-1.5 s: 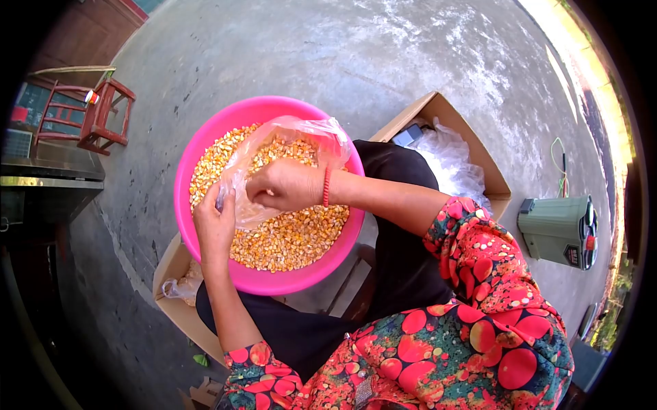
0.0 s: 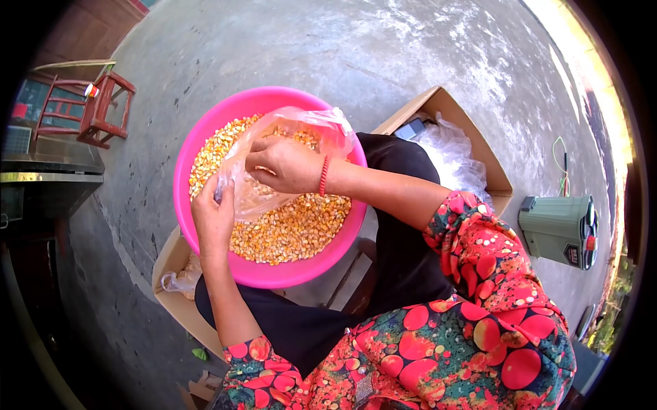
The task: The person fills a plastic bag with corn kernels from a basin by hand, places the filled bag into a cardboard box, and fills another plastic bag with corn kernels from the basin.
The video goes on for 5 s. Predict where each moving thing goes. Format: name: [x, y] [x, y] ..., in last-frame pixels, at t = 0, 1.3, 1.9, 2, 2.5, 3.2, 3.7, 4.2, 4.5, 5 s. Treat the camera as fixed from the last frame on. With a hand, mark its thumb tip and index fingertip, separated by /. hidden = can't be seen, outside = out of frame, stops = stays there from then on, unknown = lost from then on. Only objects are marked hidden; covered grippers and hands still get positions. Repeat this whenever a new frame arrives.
translucent pink plastic bag: [284, 154] [280, 161] [281, 160] [282, 160] [282, 160] [278, 160] stops
right hand: [256, 169]/[251, 164] [250, 172]/[247, 179] [288, 249]/[281, 244] [287, 249]/[282, 243] [273, 257]/[274, 261] [273, 170]/[264, 171] [275, 155]/[269, 153] [273, 162]/[269, 161] [261, 161]/[261, 162] [250, 160]/[246, 166]

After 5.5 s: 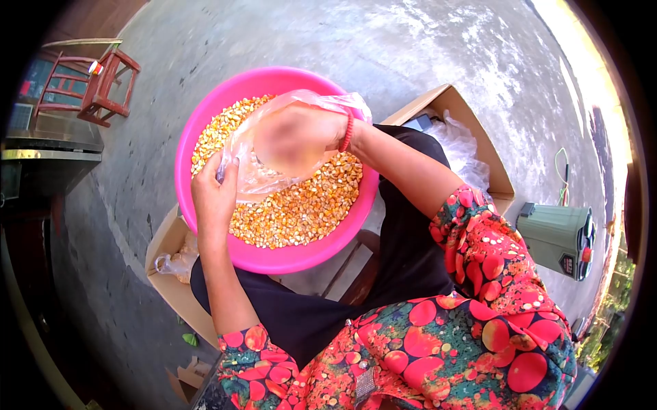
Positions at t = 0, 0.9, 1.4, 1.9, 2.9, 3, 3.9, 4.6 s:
left hand: [234, 162]/[229, 152] [246, 159]/[235, 153] [248, 174]/[239, 170] [243, 170]/[238, 170] [241, 163]/[238, 167] stops
right hand: [269, 143]/[266, 150] [269, 215]/[259, 214] [278, 232]/[281, 226] [257, 141]/[257, 144] [282, 236]/[285, 235] [271, 235]/[279, 239] [290, 239]/[286, 238] [272, 239]/[275, 244]

